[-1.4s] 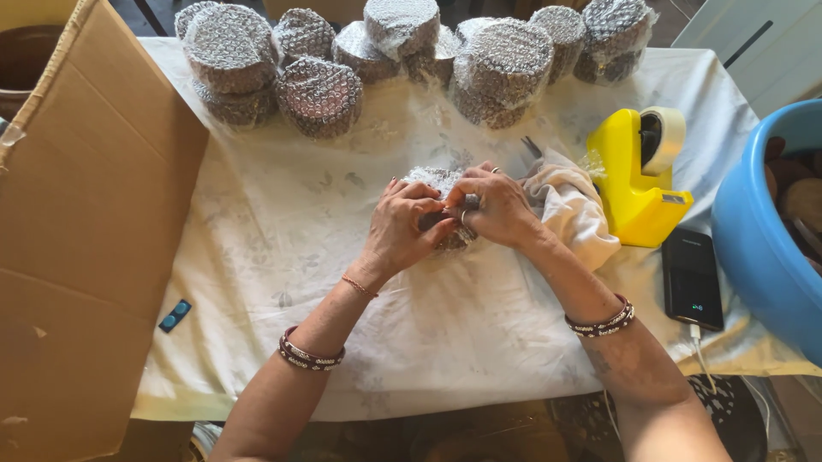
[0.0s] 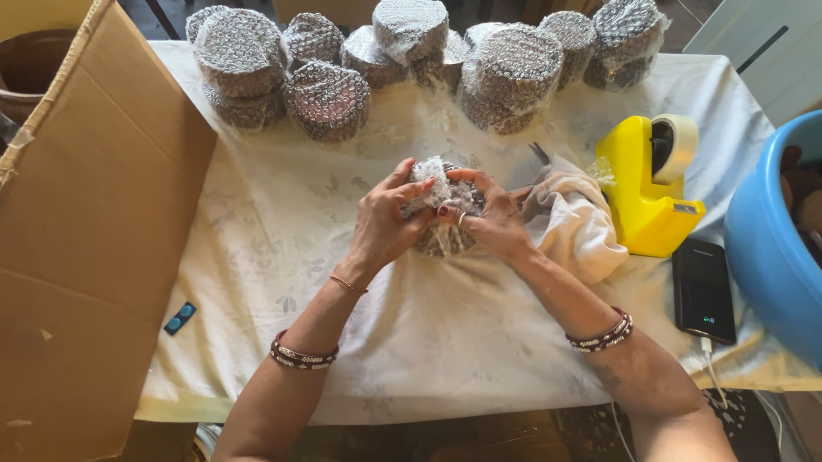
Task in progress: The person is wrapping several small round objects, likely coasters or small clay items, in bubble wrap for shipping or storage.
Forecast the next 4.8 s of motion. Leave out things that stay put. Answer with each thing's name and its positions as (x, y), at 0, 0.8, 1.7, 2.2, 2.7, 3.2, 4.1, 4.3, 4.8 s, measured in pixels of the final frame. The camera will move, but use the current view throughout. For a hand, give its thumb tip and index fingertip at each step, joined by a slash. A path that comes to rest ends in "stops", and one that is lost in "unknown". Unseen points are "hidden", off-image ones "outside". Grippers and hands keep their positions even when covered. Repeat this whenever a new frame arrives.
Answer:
left hand: (431, 213)/(427, 178) (428, 204)/(433, 182) (418, 187)/(415, 181) (433, 204)/(425, 179) stops
right hand: (441, 217)/(451, 176) (445, 208)/(433, 179) (437, 205)/(439, 184) (445, 198)/(439, 181) (446, 201)/(453, 179) (443, 203)/(437, 181) (468, 180)/(466, 171) (521, 162)/(519, 151) (680, 170)/(703, 164)

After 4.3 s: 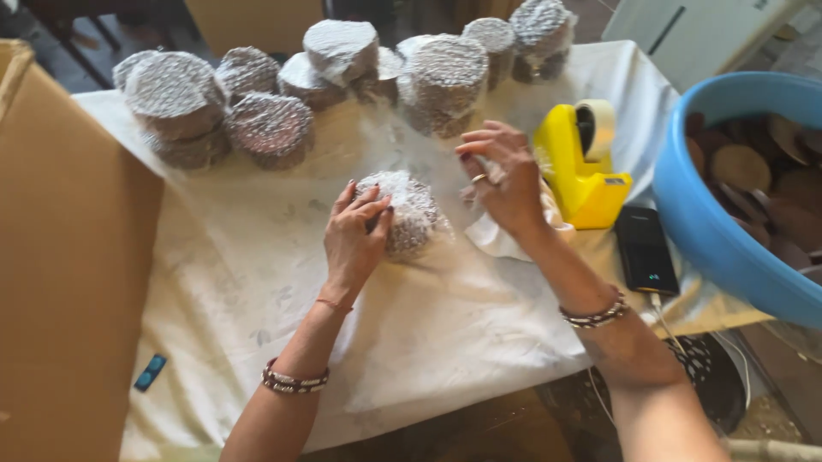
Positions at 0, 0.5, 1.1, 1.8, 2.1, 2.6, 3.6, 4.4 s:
strip of clear tape: hidden hidden (608, 157) (613, 202) (617, 202) (571, 193) (399, 199) (406, 204)
right hand: (467, 163)/(463, 153) (613, 149)/(632, 141) (618, 150)/(615, 157) (627, 210)/(623, 220) (620, 212)/(617, 226) (572, 200)/(570, 207) (398, 194)/(406, 205) (401, 199)/(418, 219)

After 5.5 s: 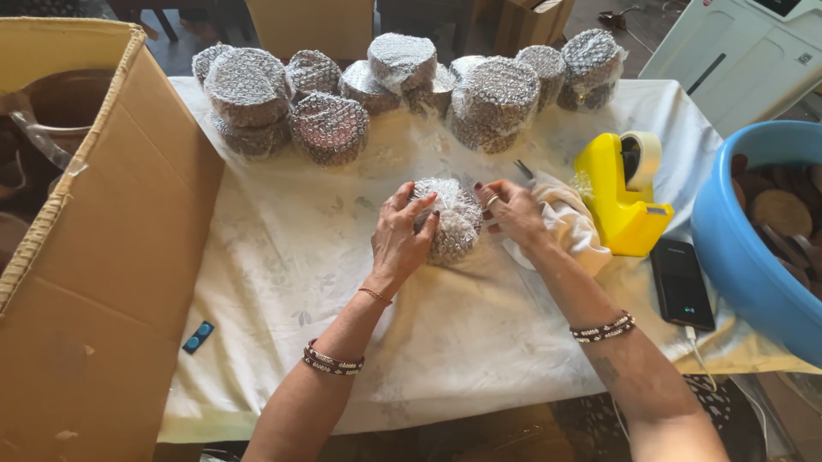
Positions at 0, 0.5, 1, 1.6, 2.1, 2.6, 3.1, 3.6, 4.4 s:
bubble-wrapped round clay stack: (444, 219) (434, 215) (423, 228) (430, 228) (433, 225) (434, 227) (430, 228) (434, 231) (429, 211)
left hand: (436, 216)/(433, 194) (430, 208)/(393, 183) (408, 210)/(413, 188) (435, 235)/(416, 191) (431, 232)/(430, 191) (429, 229)/(427, 190) (425, 227)/(424, 189) (414, 212)/(430, 207) (411, 209)/(406, 177)
right hand: (479, 189)/(484, 195) (470, 199)/(468, 201) (451, 228)/(452, 243) (452, 229)/(463, 224) (457, 221)/(466, 226) (480, 233)/(455, 205) (456, 263)/(435, 217) (461, 241)/(467, 189) (445, 248)/(462, 180)

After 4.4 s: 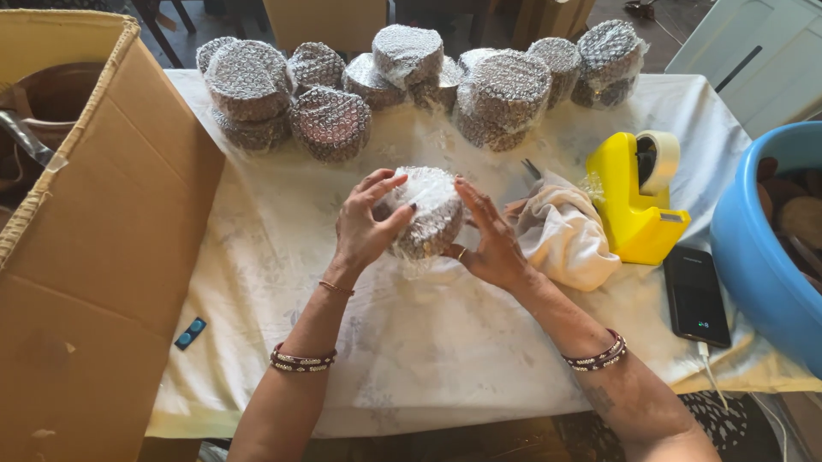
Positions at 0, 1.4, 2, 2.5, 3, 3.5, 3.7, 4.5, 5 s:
bubble-wrapped round clay stack: (424, 212) (432, 229) (434, 230) (434, 230) (433, 228) (434, 229) (430, 228) (434, 233) (434, 234)
strip of clear tape: hidden hidden (664, 185) (674, 221) (677, 231) (672, 239) (565, 214) (428, 194) (433, 207)
left hand: (406, 208)/(403, 175) (425, 227)/(422, 193) (425, 229)/(422, 195) (424, 228)/(421, 195) (426, 226)/(421, 193) (429, 227)/(422, 195) (425, 227)/(405, 180) (417, 225)/(420, 192) (420, 225)/(423, 193)
right hand: (439, 250)/(459, 180) (677, 186)/(685, 186) (670, 191)/(668, 194) (682, 231)/(677, 244) (680, 237)/(688, 245) (676, 250)/(670, 262) (572, 227)/(560, 227) (425, 195)/(433, 211) (426, 209)/(446, 226)

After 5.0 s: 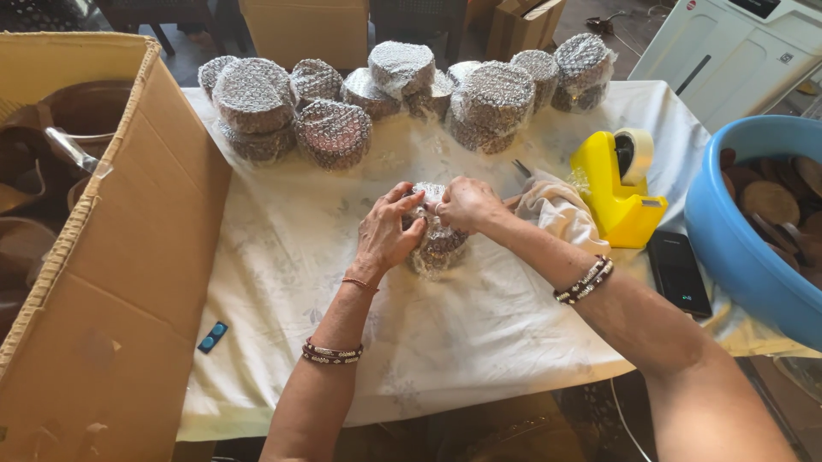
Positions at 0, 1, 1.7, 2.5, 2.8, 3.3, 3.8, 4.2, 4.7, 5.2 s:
bubble-wrapped round clay stack: (434, 230) (437, 220) (424, 198) (431, 191) (433, 189) (435, 188) (444, 188) (445, 183) (427, 182) (371, 162)
strip of clear tape: (432, 205) (453, 195) hidden hidden hidden hidden hidden hidden hidden hidden
left hand: (421, 222)/(422, 191) (457, 222)/(418, 190) (444, 229)/(390, 178) (380, 175)/(424, 177) (412, 193)/(410, 183) (427, 202)/(418, 187) (396, 190)/(390, 189) (422, 195)/(399, 177) (407, 202)/(387, 185) (356, 189)/(341, 182)
right hand: (425, 207)/(445, 222) (470, 187)/(469, 200) (466, 197)/(470, 201) (470, 188)/(450, 187) (470, 185)/(455, 190) (468, 191)/(457, 187) (479, 186)/(468, 186) (480, 186)/(470, 186) (474, 191)/(460, 187) (465, 202)/(455, 194)

